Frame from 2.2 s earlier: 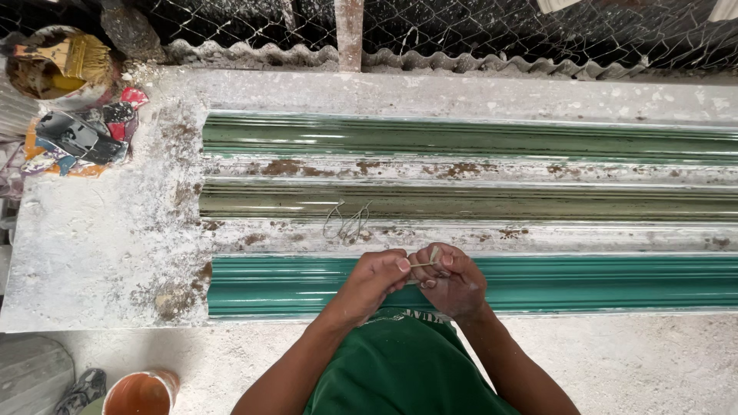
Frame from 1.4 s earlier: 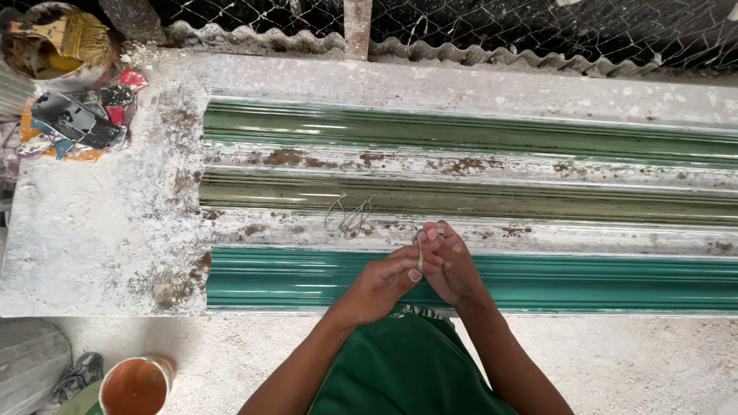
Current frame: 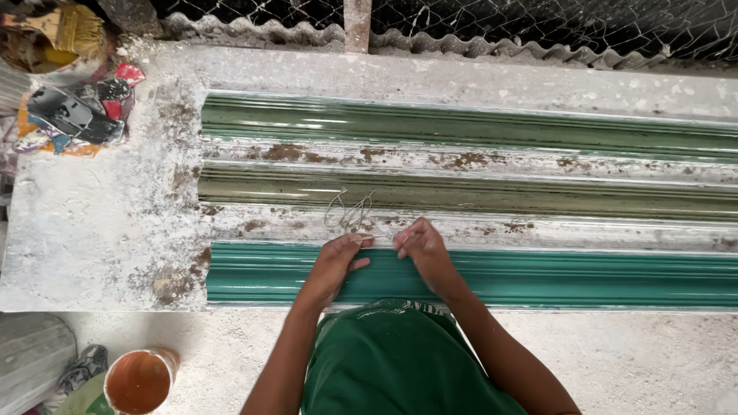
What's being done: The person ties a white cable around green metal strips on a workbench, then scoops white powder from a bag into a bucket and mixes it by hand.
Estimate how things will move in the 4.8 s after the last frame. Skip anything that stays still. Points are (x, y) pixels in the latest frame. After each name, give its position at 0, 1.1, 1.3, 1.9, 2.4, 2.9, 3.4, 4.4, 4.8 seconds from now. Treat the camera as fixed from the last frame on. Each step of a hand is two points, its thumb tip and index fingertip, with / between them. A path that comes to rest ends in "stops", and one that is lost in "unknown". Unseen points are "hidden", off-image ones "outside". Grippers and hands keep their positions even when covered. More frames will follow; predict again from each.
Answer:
short pale string loop: (384, 239) (391, 229) (389, 230) (396, 228) hidden hidden hidden hidden hidden
bunch of pale string loops: (349, 209) (349, 209) (351, 206) (371, 215) (402, 227) (458, 203) (616, 165) outside outside
left hand: (360, 240)/(366, 241) (351, 224)/(338, 214) (351, 222)/(345, 215) (355, 226)/(358, 214) (387, 226)/(390, 209) (444, 198)/(450, 177) (610, 159)/(614, 136) (557, 171)/(544, 151) (561, 180)/(551, 160)
right hand: (401, 236)/(404, 236) (386, 227)/(389, 226) (381, 231)/(383, 228) (386, 227)/(392, 222) (395, 230)/(394, 213) (456, 222)/(452, 219) (609, 179)/(595, 182) outside outside

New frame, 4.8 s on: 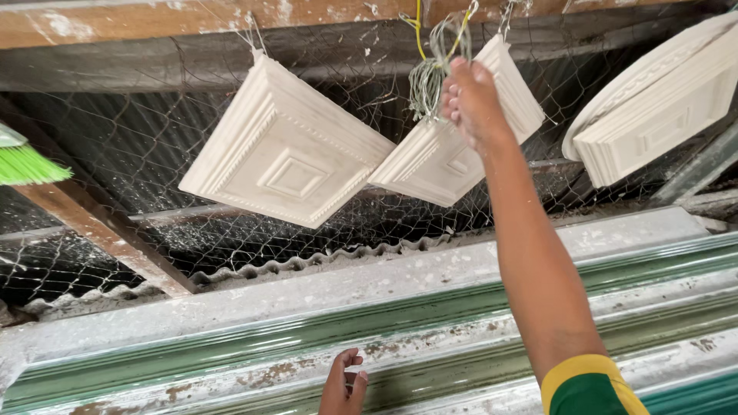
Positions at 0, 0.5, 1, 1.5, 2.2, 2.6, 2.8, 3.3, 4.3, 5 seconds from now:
bunch of pale string loops: (451, 41) (437, 92) hidden hidden hidden hidden hidden hidden hidden hidden
left hand: (362, 372)/(354, 352) (364, 391)/(355, 369) outside outside unknown
right hand: (454, 61)/(449, 72) (444, 144)/(437, 143) outside outside outside outside outside outside outside outside

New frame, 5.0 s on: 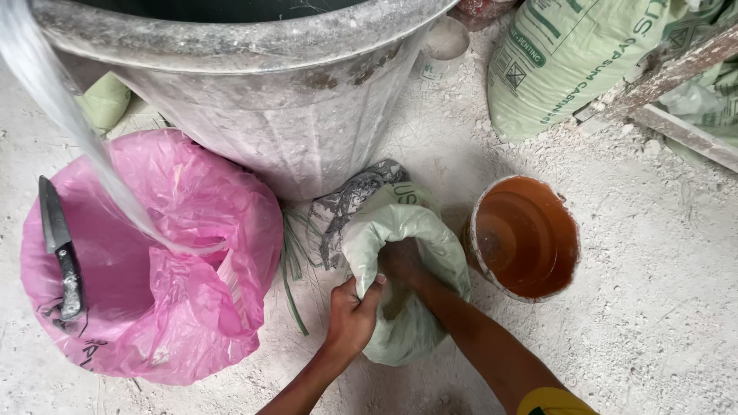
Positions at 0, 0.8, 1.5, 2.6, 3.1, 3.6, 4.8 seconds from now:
small open light green sack of powder: (404, 277) (406, 293) (401, 293) (401, 300) (404, 291) (415, 297) (406, 297)
left hand: (379, 279)/(382, 294) (373, 253)/(326, 215) (428, 215)/(410, 194) (384, 317)/(391, 302) (364, 268)/(370, 247) (388, 256)/(359, 224) (400, 240)/(372, 206)
right hand: (370, 253)/(374, 240) (373, 275)/(366, 262) (525, 205)/(508, 198) (403, 253)/(402, 242) (362, 294)/(357, 288) (380, 278)/(371, 272) (532, 220)/(527, 227)

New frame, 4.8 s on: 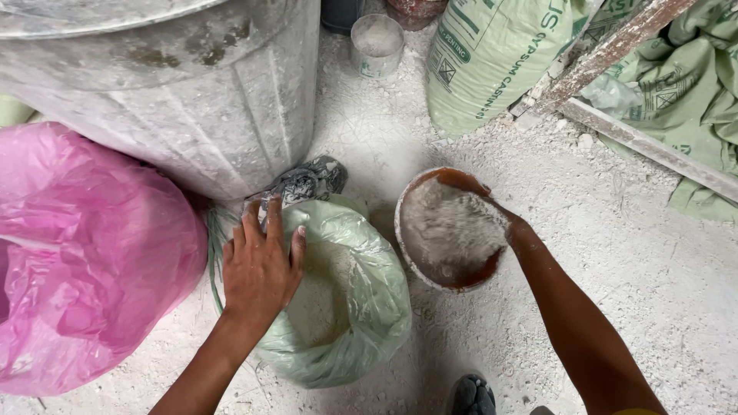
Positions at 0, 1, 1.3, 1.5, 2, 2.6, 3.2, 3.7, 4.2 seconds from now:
small open light green sack of powder: (323, 292) (310, 304) (305, 298) (300, 301) (324, 298) (319, 297) (330, 295) (324, 300) (329, 308)
left hand: (301, 231)/(273, 198) (265, 292)/(238, 251) (260, 292)/(240, 252) (267, 297)/(247, 247) (282, 272)/(259, 233) (296, 242)/(262, 206) (313, 244)/(287, 208) (283, 258)/(260, 250) (295, 296)/(312, 289)
right hand: (457, 211)/(455, 219) (297, 316)/(301, 307) (312, 254)/(314, 246) (309, 254)/(312, 246) (300, 333)/(294, 330) (360, 272)/(354, 269) (459, 209)/(453, 211) (376, 260)/(366, 254) (339, 260)/(335, 254)

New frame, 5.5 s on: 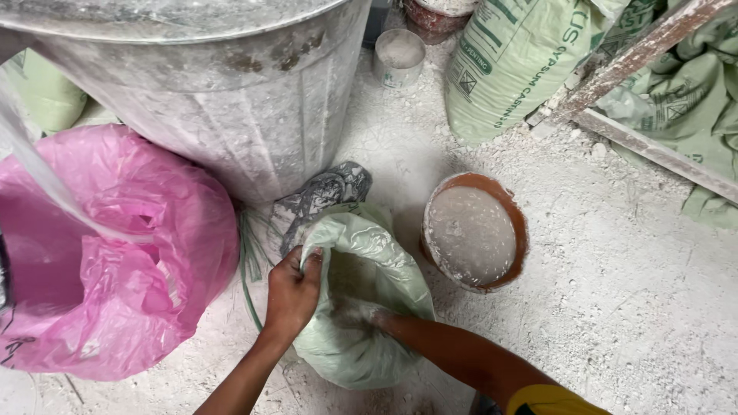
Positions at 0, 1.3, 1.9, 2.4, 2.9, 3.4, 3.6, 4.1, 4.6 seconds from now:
small open light green sack of powder: (361, 296) (379, 295) (376, 296) (360, 276) (361, 280) (356, 282) (363, 283) (368, 280) (372, 281)
left hand: (318, 251)/(327, 256) (355, 240)/(340, 205) (345, 297)/(299, 247) (317, 294)/(300, 241) (333, 292)/(324, 291) (310, 269)/(316, 267) (311, 260)/(309, 256) (339, 248)/(322, 210) (343, 245)/(324, 206)
right hand: (326, 310)/(319, 311) (481, 222)/(474, 225) (478, 218)/(471, 224) (371, 208)/(369, 213) (349, 233)/(350, 237) (320, 291)/(321, 295) (334, 310)/(334, 317) (372, 274)/(370, 278) (492, 220)/(493, 226)

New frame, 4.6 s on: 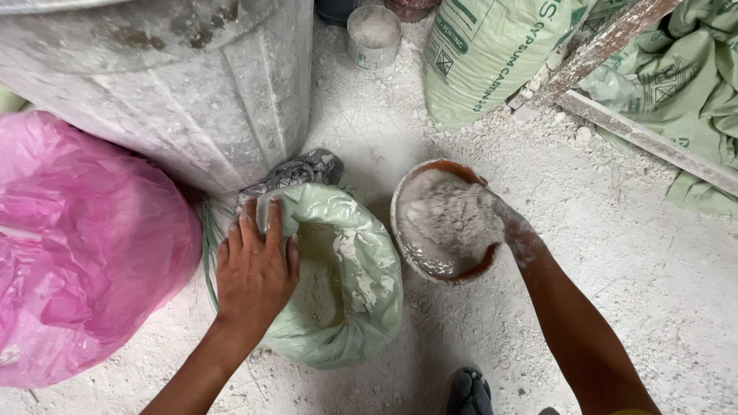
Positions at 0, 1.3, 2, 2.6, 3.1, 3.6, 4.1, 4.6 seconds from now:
small open light green sack of powder: (323, 277) (305, 283) (295, 278) (312, 282) (322, 284) (322, 286) (316, 288) (309, 292)
left hand: (292, 240)/(270, 198) (254, 249)/(266, 253) (249, 235)/(256, 233) (268, 237)/(248, 208) (313, 242)/(304, 209) (312, 251)/(301, 220) (271, 288)/(233, 242) (280, 289)/(277, 260)

